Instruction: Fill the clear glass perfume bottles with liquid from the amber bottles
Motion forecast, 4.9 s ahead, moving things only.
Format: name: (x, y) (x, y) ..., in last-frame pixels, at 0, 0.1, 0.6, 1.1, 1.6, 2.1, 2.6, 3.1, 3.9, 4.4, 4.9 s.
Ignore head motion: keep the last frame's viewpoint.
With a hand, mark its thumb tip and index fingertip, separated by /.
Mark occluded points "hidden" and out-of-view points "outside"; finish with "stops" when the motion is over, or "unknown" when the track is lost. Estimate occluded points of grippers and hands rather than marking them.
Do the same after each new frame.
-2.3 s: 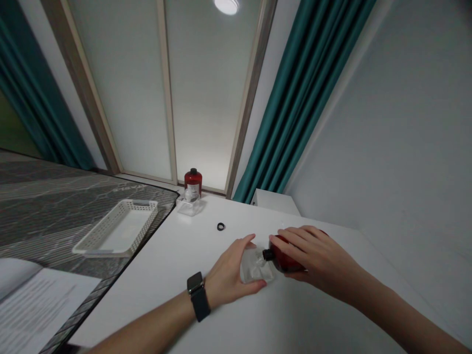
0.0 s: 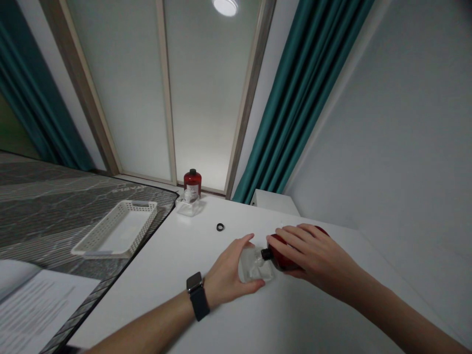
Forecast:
amber bottle: (293, 251) (293, 251) (293, 249) (294, 249) (294, 248) (293, 247) (294, 246) (294, 246) (293, 246) (289, 252) (294, 238)
right hand: (281, 263)/(269, 241) (281, 263)/(269, 241) (281, 262)/(269, 240) (281, 261)/(269, 239) (281, 259)/(268, 239) (281, 257)/(269, 239) (282, 255)/(268, 239) (280, 254)/(269, 239) (280, 258)/(269, 239) (283, 265)/(268, 239) (287, 254)/(285, 217)

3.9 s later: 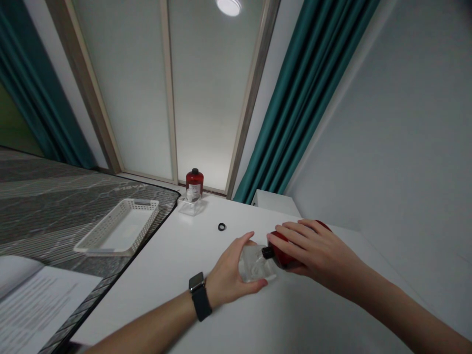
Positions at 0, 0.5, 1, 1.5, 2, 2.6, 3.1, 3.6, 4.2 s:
amber bottle: (294, 246) (290, 252) (296, 238) (272, 230) (259, 226) stops
clear square glass bottle: (257, 264) (256, 265) (256, 266) (251, 264) (248, 262) (247, 258) (248, 257) (252, 258) (253, 258)
left hand: (262, 282)/(254, 233) (262, 284)/(253, 235) (260, 285)/(252, 236) (253, 283)/(251, 236) (250, 279)/(248, 235) (254, 279)/(247, 231) (248, 276)/(248, 235) (242, 270)/(247, 245) (242, 269)/(248, 245)
right hand: (281, 258)/(270, 239) (284, 265)/(270, 239) (288, 254)/(287, 218) (271, 229)/(278, 211) (260, 231)/(268, 210) (259, 275)/(260, 240) (261, 274)/(262, 246) stops

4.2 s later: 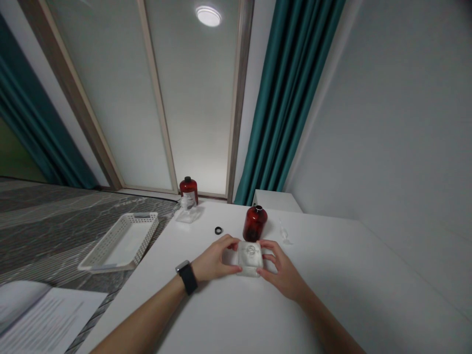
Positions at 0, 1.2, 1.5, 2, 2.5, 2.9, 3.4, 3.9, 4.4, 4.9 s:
left hand: (240, 270)/(243, 245) (237, 251)/(239, 247) (236, 262)/(241, 243) (241, 274)/(245, 244) (247, 270)/(249, 243) (245, 270)/(248, 246) (244, 270)/(246, 240) (241, 268)/(245, 240) (239, 268)/(244, 239) (238, 267)/(242, 234)
right hand: (259, 270)/(259, 246) (259, 279)/(257, 245) (257, 281)/(259, 241) (261, 275)/(263, 238) (263, 273)/(264, 238) (261, 273)/(263, 238) (265, 269)/(264, 239) (282, 235)/(282, 229) (279, 233)/(285, 229) (289, 231)/(292, 228)

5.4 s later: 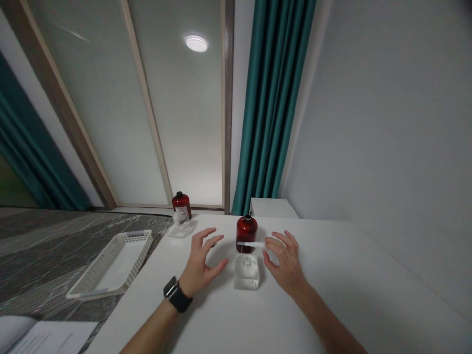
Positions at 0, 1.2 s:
white pump with tube: (257, 245) (248, 253)
left hand: (222, 255)/(224, 238) (243, 259)/(243, 256)
right hand: (267, 248)/(263, 247) (250, 253)/(259, 237)

